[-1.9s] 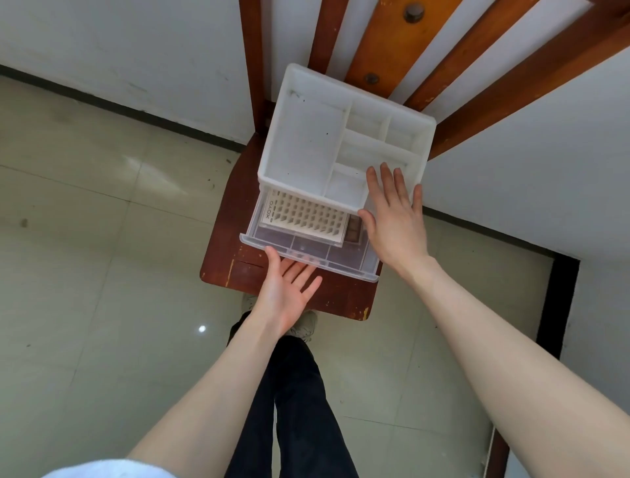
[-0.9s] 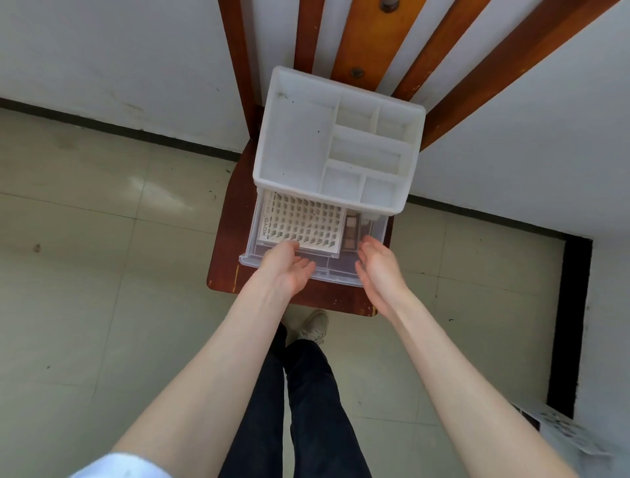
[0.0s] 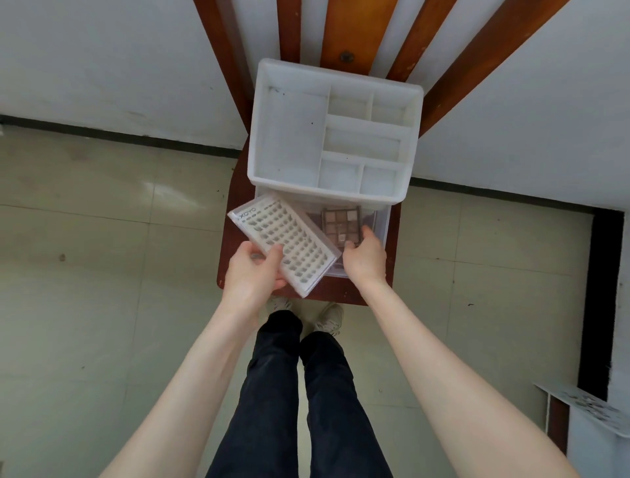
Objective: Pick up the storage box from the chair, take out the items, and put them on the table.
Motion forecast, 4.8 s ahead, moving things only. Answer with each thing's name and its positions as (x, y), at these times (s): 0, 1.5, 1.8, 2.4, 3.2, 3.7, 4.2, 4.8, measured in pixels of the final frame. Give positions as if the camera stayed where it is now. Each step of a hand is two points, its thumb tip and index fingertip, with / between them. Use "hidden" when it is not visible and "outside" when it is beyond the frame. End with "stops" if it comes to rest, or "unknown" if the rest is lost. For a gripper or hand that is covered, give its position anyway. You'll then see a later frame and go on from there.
clear plastic middle drawer: (325, 239) (321, 230) (320, 219) (317, 206) outside hidden hidden hidden
false eyelash box: (285, 243) (229, 219) (223, 182) (234, 176) outside outside outside outside
brown nine-color eyeshadow palette: (342, 226) (397, 247) (397, 235) (393, 221) outside hidden outside hidden
left hand: (277, 243)/(273, 246) (218, 239)/(221, 226) (218, 207)/(222, 194) (226, 205)/(244, 198) outside unknown
right hand: (352, 240)/(366, 223) (396, 258)/(391, 250) (393, 250)/(373, 245) (389, 236)/(366, 221) outside unknown

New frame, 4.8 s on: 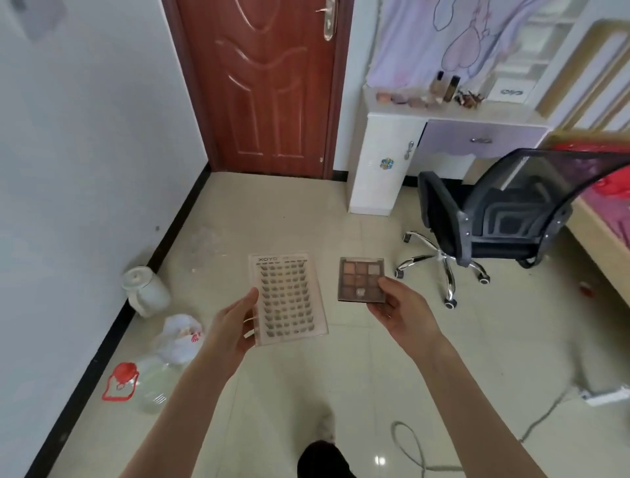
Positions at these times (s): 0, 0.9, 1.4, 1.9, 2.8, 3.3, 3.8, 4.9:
false eyelash box: (287, 298) (371, 116) (395, 95) (397, 85) (400, 80) (438, 83) (493, 103) (507, 104)
brown nine-color eyeshadow palette: (361, 280) (409, 111) (428, 91) (422, 101) (408, 106) stops
left hand: (259, 292)/(272, 299) (358, 108)/(363, 114) (385, 88)/(389, 93) (388, 80)/(392, 83) (392, 76)/(396, 80) (428, 80)/(430, 84) (461, 106)/(460, 105) (468, 97)/(467, 99)
right hand: (377, 282)/(372, 279) (418, 111)/(415, 109) (435, 92)/(433, 89) (428, 102)/(426, 101) (418, 99)/(416, 108) (449, 82)/(445, 84) (496, 107)/(495, 106) (499, 89)/(501, 94)

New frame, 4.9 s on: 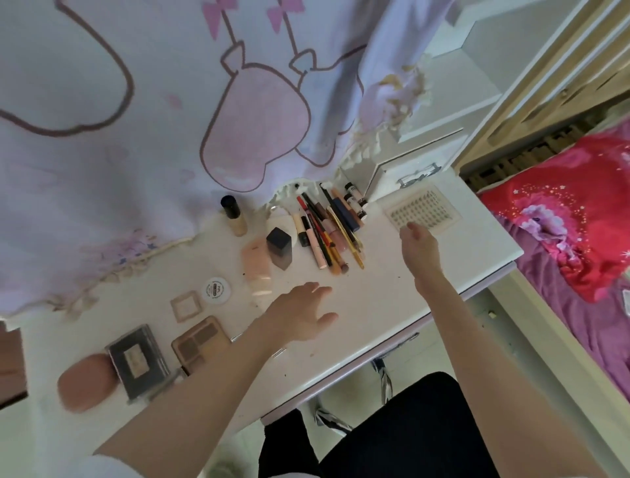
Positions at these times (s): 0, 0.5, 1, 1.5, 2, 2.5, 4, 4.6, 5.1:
left hand: (335, 309)/(331, 279) outside unknown
right hand: (404, 229)/(407, 223) outside unknown

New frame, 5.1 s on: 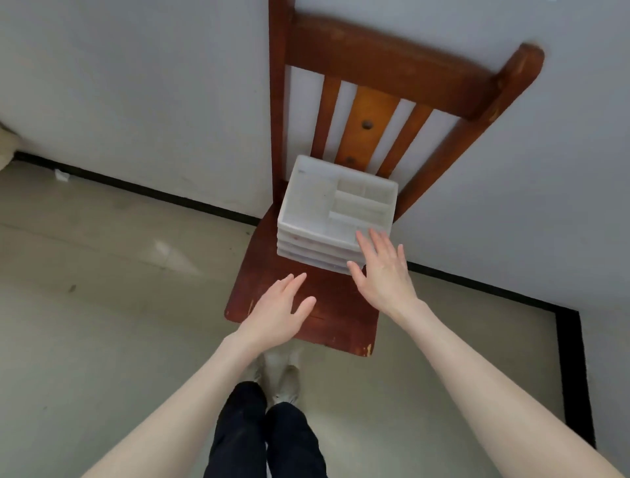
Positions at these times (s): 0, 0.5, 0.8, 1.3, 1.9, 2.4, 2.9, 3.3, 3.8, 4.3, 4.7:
clear plastic bottom drawer: (315, 260) (309, 257) (314, 260) (313, 281) stops
pale square makeup palette: hidden hidden hidden (320, 261) (320, 261) (320, 265) (310, 267) (301, 268) (283, 268) (279, 270) (267, 280)
small pink blush compact: hidden hidden hidden (334, 285) (334, 285) (328, 288) (325, 289) (326, 280) (319, 286) (316, 287) (329, 293)
clear brownish square compact: hidden hidden hidden (346, 267) (346, 267) (346, 267) (346, 267) (346, 267) (332, 274) (325, 280) (341, 288)
left hand: (312, 294)/(304, 268) (303, 241)/(316, 246) (299, 245)/(315, 250) (289, 296)/(308, 297) (292, 284)/(298, 282) (320, 265)/(307, 265) (305, 268)/(299, 269) (296, 267)/(290, 264) (277, 267)/(273, 263) (274, 271)/(273, 270) (253, 280)/(255, 286)
right hand: (350, 258)/(359, 226) (336, 236)/(343, 209) (334, 236)/(343, 210) (335, 237)/(343, 209) (349, 283)/(348, 270) (338, 294)/(340, 279) (330, 293)/(337, 286) (334, 281)/(337, 280) (323, 283)/(328, 281) (322, 284)/(330, 283) (335, 294)/(335, 293)

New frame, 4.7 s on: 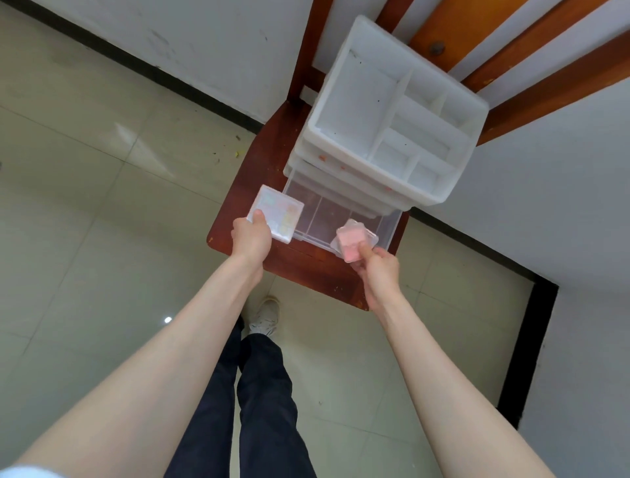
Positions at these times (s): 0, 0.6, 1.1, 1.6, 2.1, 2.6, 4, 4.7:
clear plastic bottom drawer: (335, 222) (347, 204) (346, 198) (340, 199) (340, 199) hidden hidden hidden
pale square makeup palette: (276, 213) (290, 171) (291, 155) (315, 212) outside outside hidden hidden
small pink blush compact: (352, 242) (410, 234) (410, 228) (435, 286) outside outside hidden hidden
clear brownish square compact: (366, 238) (399, 229) (401, 223) (410, 282) outside outside hidden hidden
left hand: (256, 209)/(254, 215) (279, 188)/(284, 178) (288, 177)/(304, 166) (291, 214)/(300, 210) outside/(602, 446) outside unknown
right hand: (360, 246)/(357, 244) (399, 237)/(395, 223) (400, 229)/(406, 214) (424, 290)/(410, 278) outside outside unknown

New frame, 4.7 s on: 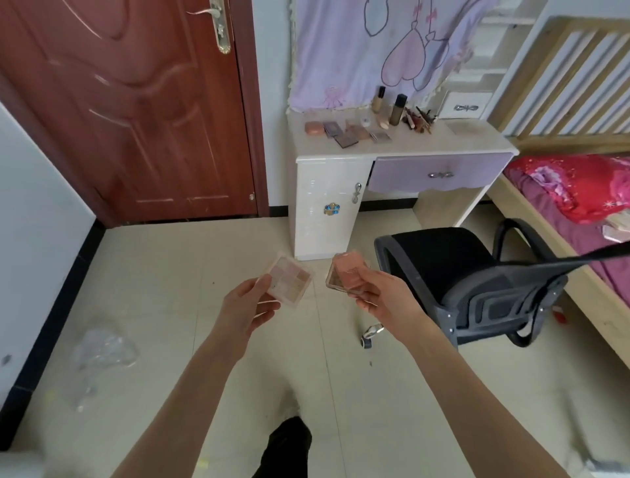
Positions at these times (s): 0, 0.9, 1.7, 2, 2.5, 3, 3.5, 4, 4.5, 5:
pale square makeup palette: (287, 279) (344, 102) (325, 130) (324, 130) hidden hidden hidden (364, 83) hidden hidden
small pink blush compact: (350, 270) (372, 128) (372, 141) (370, 141) (356, 120) (342, 122) (343, 123) (344, 123) (344, 123) hidden
clear brownish square compact: (338, 279) (363, 134) (366, 146) (364, 146) (367, 146) (367, 146) (367, 146) (367, 146) (367, 146) hidden
left hand: (267, 278)/(275, 281) (328, 119)/(331, 126) (316, 138)/(317, 143) (318, 138)/(312, 138) (333, 129)/(332, 124) (332, 134)/(334, 128) (357, 96)/(355, 100) (416, 77)/(412, 74) (441, 104)/(438, 98) (461, 135)/(462, 124)
right hand: (356, 269)/(352, 275) (376, 129)/(372, 131) (376, 142)/(370, 145) (375, 138)/(372, 147) (360, 121)/(358, 124) (350, 119)/(349, 124) (377, 101)/(379, 99) (430, 82)/(429, 80) (448, 111)/(445, 111) (471, 134)/(466, 133)

